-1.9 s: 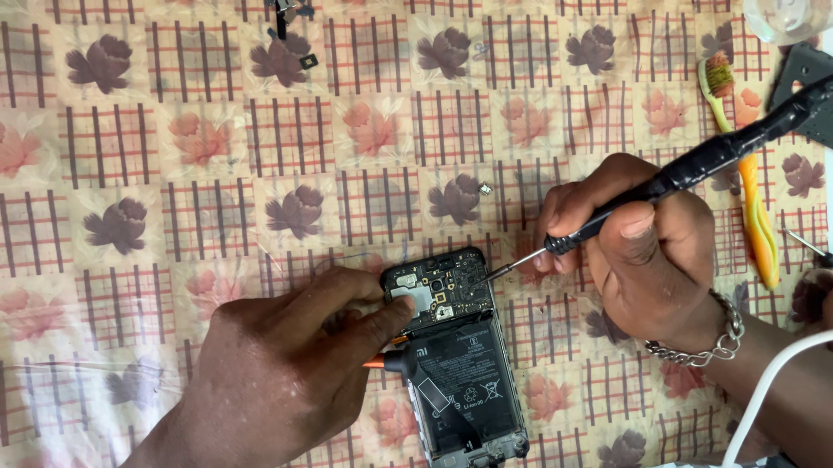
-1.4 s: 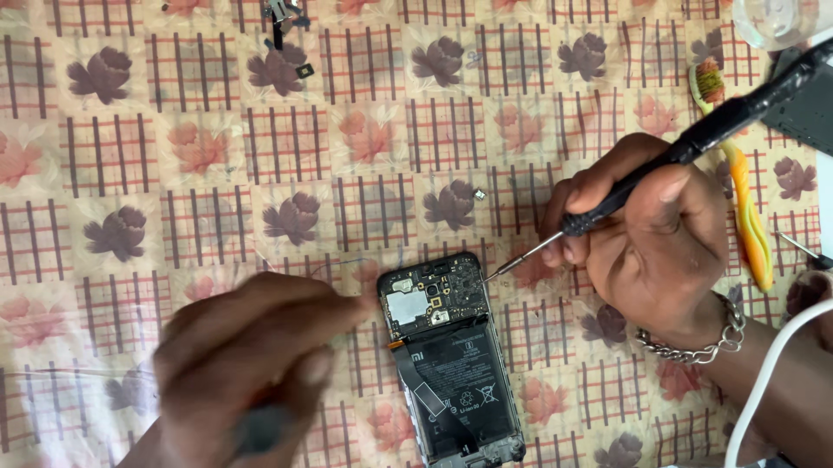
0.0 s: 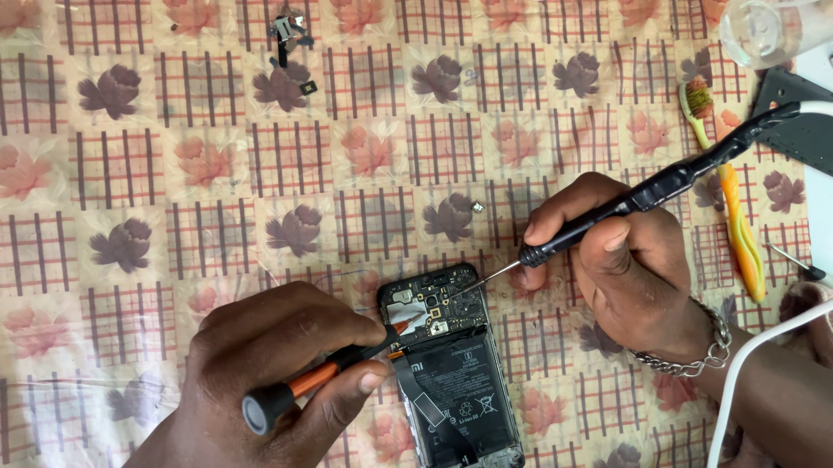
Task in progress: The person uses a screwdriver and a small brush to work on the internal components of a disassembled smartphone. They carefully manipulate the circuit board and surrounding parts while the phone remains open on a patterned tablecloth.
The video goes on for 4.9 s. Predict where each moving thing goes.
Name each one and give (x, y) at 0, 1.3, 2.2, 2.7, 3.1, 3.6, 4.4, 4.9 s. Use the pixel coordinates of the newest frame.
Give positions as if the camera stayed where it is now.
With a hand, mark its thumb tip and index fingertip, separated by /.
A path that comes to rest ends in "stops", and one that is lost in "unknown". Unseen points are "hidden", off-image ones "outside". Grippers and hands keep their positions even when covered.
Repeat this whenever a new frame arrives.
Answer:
orange and black precision screwdriver: (332, 368) (348, 370) (328, 383) (264, 380) (205, 282) (216, 295) (211, 290) (248, 299)
left hand: (384, 379)/(374, 332) (394, 376)/(383, 328) (386, 431)/(358, 351) (247, 395)/(279, 351) (124, 295)/(206, 235) (93, 310)/(252, 260) (182, 307)/(238, 261) (275, 306)/(278, 272)
right hand: (612, 234)/(541, 238) (609, 223)/(541, 232) (612, 213)/(544, 233) (632, 217)/(552, 226) (638, 220)/(554, 228) (626, 225)/(552, 228) (620, 237)/(553, 230) (584, 246)/(541, 241)

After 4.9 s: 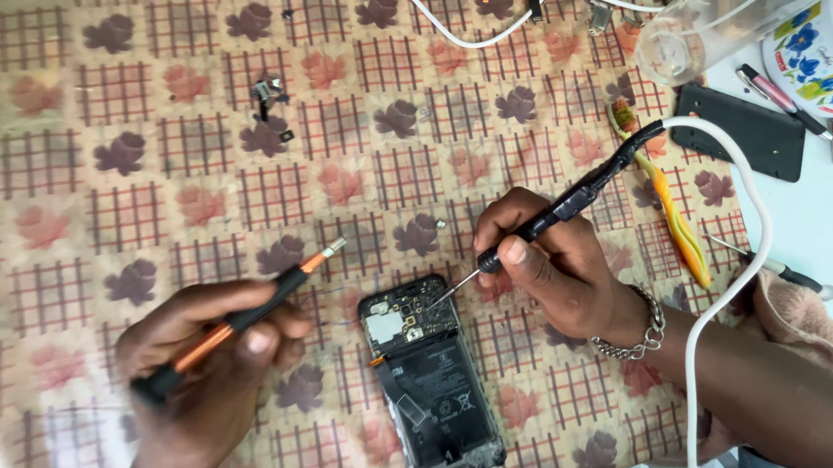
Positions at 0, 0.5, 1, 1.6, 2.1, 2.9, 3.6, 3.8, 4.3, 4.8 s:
orange and black precision screwdriver: (241, 321) (188, 322) (128, 327) (81, 380) (129, 359) (238, 312) (312, 298) (292, 310) (269, 303) (305, 296)
black soldering iron with white cord: (557, 212) (594, 224) (486, 198) (484, 181) (552, 193) (582, 221) (601, 226) (608, 209) (619, 200) (612, 205)
left hand: (264, 326)/(266, 297) (154, 335)/(228, 317) (143, 339)/(138, 305) outside/(72, 361) unknown
right hand: (513, 249)/(487, 253) (540, 260)/(510, 262) (440, 260)/(443, 262) (451, 225)/(447, 235) (520, 225)/(496, 236) (554, 258)/(517, 259) (575, 259)/(526, 254) (610, 221)/(544, 230) (602, 218)/(548, 222) (591, 224)/(544, 225)

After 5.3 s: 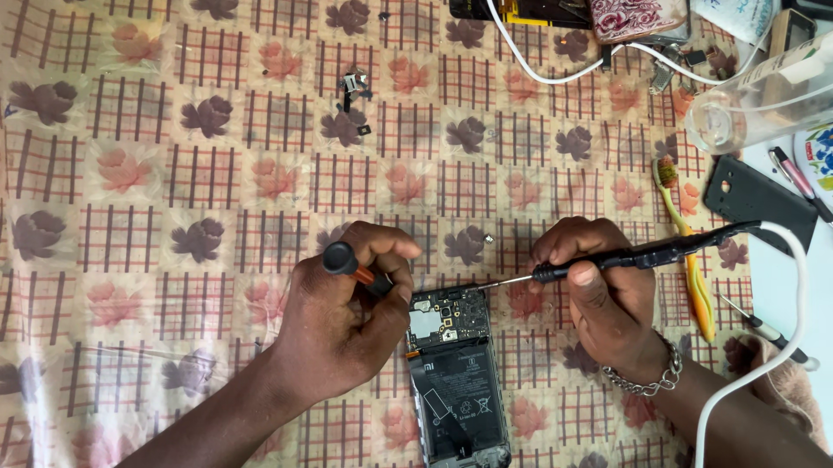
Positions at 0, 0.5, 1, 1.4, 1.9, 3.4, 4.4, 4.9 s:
orange and black precision screwdriver: (368, 277) (361, 288) (391, 316) (392, 318) (393, 322) stops
black soldering iron with white cord: (618, 259) (620, 255) (620, 253) (620, 254) (620, 258) (633, 316) (637, 297) (635, 273)
left hand: (394, 288)/(407, 249) (389, 294)/(408, 253) (417, 318)/(428, 292) (414, 323)/(433, 291) stops
right hand: (585, 269)/(557, 259) (589, 264)/(560, 255) (588, 265)/(559, 254) (586, 266)/(559, 254) (586, 268)/(558, 257) (570, 312)/(558, 291) (590, 296)/(571, 277) (593, 276)/(571, 267)

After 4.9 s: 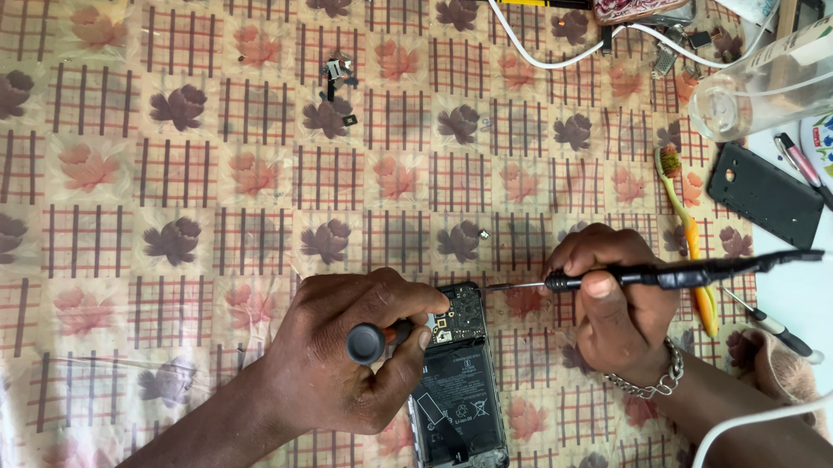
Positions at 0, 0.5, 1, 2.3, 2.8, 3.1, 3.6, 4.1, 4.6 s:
orange and black precision screwdriver: (388, 335) (387, 335) (389, 334) (388, 336) (391, 339) (391, 339) (391, 339) (384, 333) (341, 282)
black soldering iron with white cord: (644, 276) (640, 243) (629, 225) (633, 251) (640, 265) (641, 266) (640, 267) (641, 241) (630, 206)
left hand: (413, 334)/(433, 301) (406, 334)/(432, 300) (415, 334)/(434, 301) (410, 334)/(431, 300) (412, 337)/(434, 303) (412, 338)/(432, 304) (413, 338)/(435, 304) (410, 333)/(429, 293) (367, 299)/(379, 222)
right hand: (600, 279)/(575, 268) (601, 248)/(572, 249) (602, 230)/(569, 241) (603, 263)/(570, 259) (609, 277)/(575, 271) (617, 281)/(576, 268) (616, 286)/(574, 269) (643, 250)/(595, 263) (637, 203)/(639, 175)

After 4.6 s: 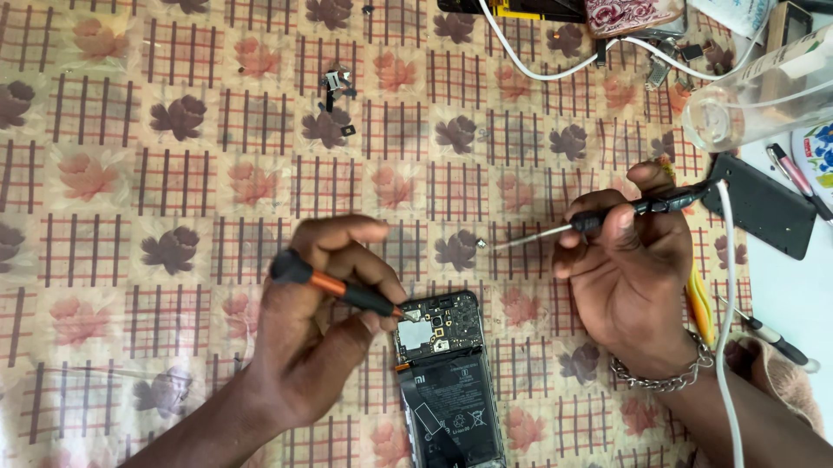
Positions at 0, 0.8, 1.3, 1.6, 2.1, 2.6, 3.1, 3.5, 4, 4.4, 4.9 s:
orange and black precision screwdriver: (341, 289) (336, 249) (334, 255) (341, 263) (364, 288) (374, 292) (380, 297) stops
black soldering iron with white cord: (622, 213) (599, 219) (597, 230) (583, 229) (582, 221) (574, 223) (580, 223) (578, 229) (575, 231) (578, 233) (584, 237)
left hand: (367, 305)/(378, 230) (377, 267)/(317, 175) (377, 274)/(317, 179) (386, 282)/(333, 180) (402, 311)/(373, 205) (404, 312)/(387, 217) (404, 320)/(394, 222) (405, 319)/(393, 224) (405, 318)/(399, 227) stops
right hand: (629, 210)/(630, 183) (604, 215)/(625, 167) (614, 217)/(623, 195) (603, 221)/(612, 167) (593, 220)/(632, 141) (577, 225)/(641, 138) (575, 228)/(649, 139) (577, 232)/(640, 142) (575, 232)/(635, 150) (578, 231)/(645, 148) (575, 233)/(663, 156)

